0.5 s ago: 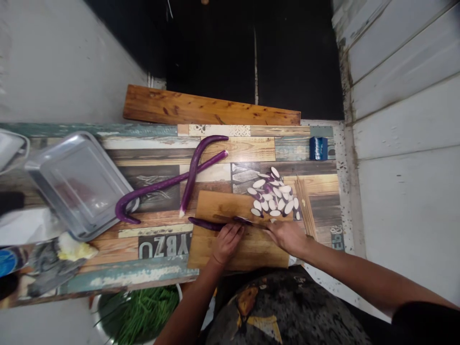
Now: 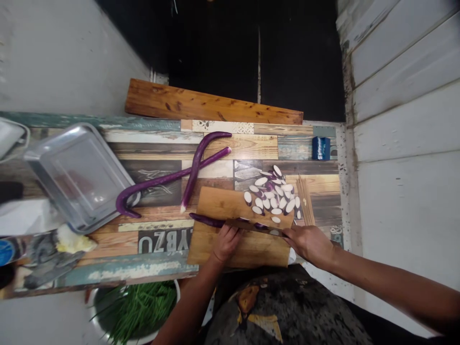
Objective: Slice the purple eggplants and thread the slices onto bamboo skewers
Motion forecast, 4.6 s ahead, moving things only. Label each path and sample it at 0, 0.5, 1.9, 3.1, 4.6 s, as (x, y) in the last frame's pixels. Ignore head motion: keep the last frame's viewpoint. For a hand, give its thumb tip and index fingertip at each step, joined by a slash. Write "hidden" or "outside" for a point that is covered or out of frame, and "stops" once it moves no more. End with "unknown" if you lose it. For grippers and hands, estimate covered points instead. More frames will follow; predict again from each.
cleaver with wooden handle: (260, 228) (258, 227) (270, 229) (261, 228) (261, 229)
slim dark purple eggplant: (213, 222) (212, 222) (224, 214) (223, 215) (220, 218)
right hand: (284, 238)/(285, 236) (279, 234)/(281, 234) (296, 243)/(296, 243) (279, 239)/(282, 241) (287, 242)/(288, 242)

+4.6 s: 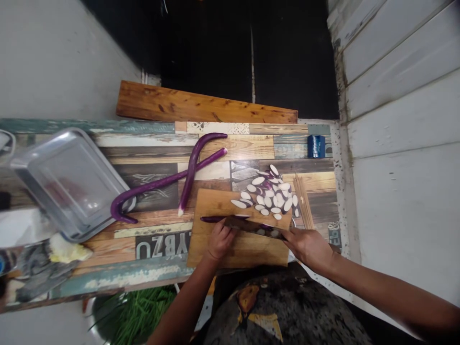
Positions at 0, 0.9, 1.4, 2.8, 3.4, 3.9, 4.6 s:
cleaver with wooden handle: (260, 229) (250, 214) (256, 223) (251, 215) (252, 214) (261, 229) (265, 226)
slim dark purple eggplant: (218, 219) (226, 215) (221, 214) (221, 211) (239, 219) (229, 228) (234, 222)
left hand: (233, 232)/(238, 230) (240, 231)/(247, 222) (233, 230)/(240, 225) (219, 220)/(226, 205) (236, 228)/(244, 220) (236, 233)/(241, 231) (238, 233)/(244, 228)
right hand: (287, 240)/(287, 240) (268, 225)/(272, 225) (277, 235)/(279, 234) (267, 225)/(270, 226) (269, 222)/(272, 221) (287, 238)/(284, 235) (281, 234)/(285, 235)

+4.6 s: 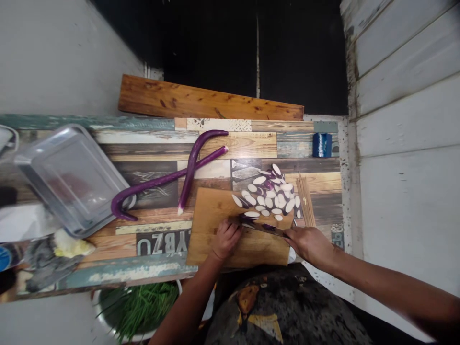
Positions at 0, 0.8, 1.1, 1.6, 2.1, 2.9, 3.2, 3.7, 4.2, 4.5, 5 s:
cleaver with wooden handle: (264, 227) (259, 229) (257, 227) (246, 219) (249, 228) (254, 230) (237, 215) (241, 219) (242, 232) (243, 234) (242, 231)
left hand: (237, 233)/(243, 228) (234, 235)/(240, 229) (234, 235)/(242, 227) (234, 233)/(241, 225) (230, 236)/(235, 231) (228, 236)/(235, 229) (228, 235)/(235, 226) (223, 234)/(229, 225) (223, 236)/(229, 231) stops
right hand: (281, 237)/(285, 237) (281, 241)/(284, 242) (274, 235)/(279, 236) (264, 231)/(269, 231) (273, 239)/(273, 235) (273, 243)/(277, 243) (252, 225)/(255, 223) (257, 232)/(261, 230) (264, 245)/(267, 243) (265, 249)/(268, 248) (259, 241)/(262, 239)

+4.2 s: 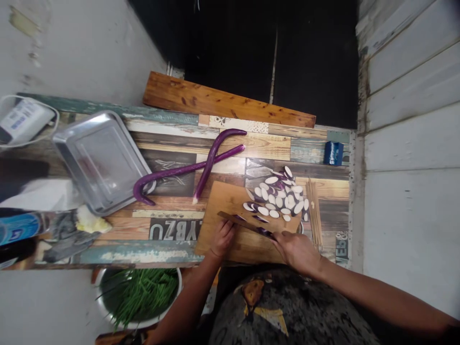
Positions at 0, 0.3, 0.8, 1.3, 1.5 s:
cleaver with wooden handle: (253, 227) (254, 230) (252, 227) (273, 217) (282, 212)
left hand: (233, 230)/(239, 226) (233, 232)/(238, 228) (232, 232)/(239, 226) (231, 224)/(231, 213) (242, 213)/(244, 205)

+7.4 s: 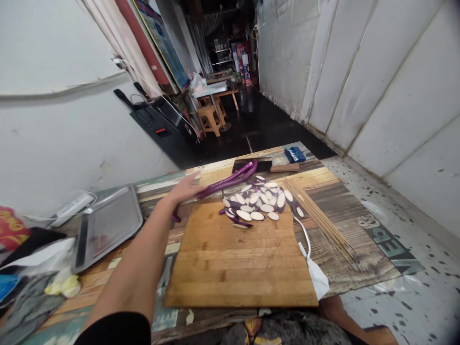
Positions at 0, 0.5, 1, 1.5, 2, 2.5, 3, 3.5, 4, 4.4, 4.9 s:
rectangular metal tray: (108, 225) (110, 234) (125, 253) (122, 263) stops
bamboo skewer: hidden hidden hidden (325, 207) (328, 255) (293, 259) (256, 259) stops
oval eggplant slice: hidden hidden hidden hidden hidden (235, 213) (219, 220) (221, 221) stops
left hand: (202, 187)/(195, 178) (150, 237)/(151, 230) (151, 285)/(152, 271) (162, 281)/(156, 280) (272, 213)/(273, 206) (242, 211)/(243, 203) (219, 220)/(217, 219) (219, 222)/(219, 220) (220, 222)/(221, 220) stops

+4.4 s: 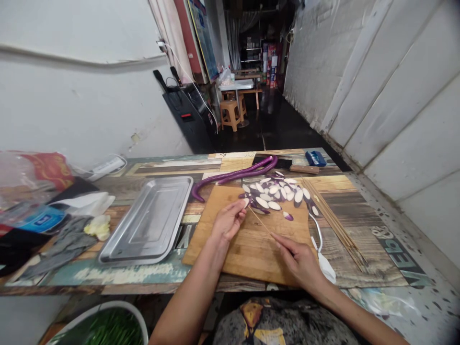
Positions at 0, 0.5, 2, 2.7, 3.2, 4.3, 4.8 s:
bamboo skewer: (272, 237) (273, 236) (277, 245) (298, 248) hidden (284, 244) (285, 246)
oval eggplant slice: (245, 203) (246, 204) (247, 204) (281, 218) hidden (273, 234) (273, 234)
oval eggplant slice: hidden hidden hidden hidden (256, 202) (246, 198) (247, 198)
left hand: (244, 204)/(245, 201) (246, 204)/(246, 201) (249, 205)/(248, 203) (268, 219)/(267, 213) (259, 204)/(259, 200) (245, 199)/(245, 196) (246, 199)/(246, 197)
right hand: (279, 245)/(269, 234) (280, 245)/(270, 233) (272, 240)/(262, 238) (285, 224)/(281, 229) unknown

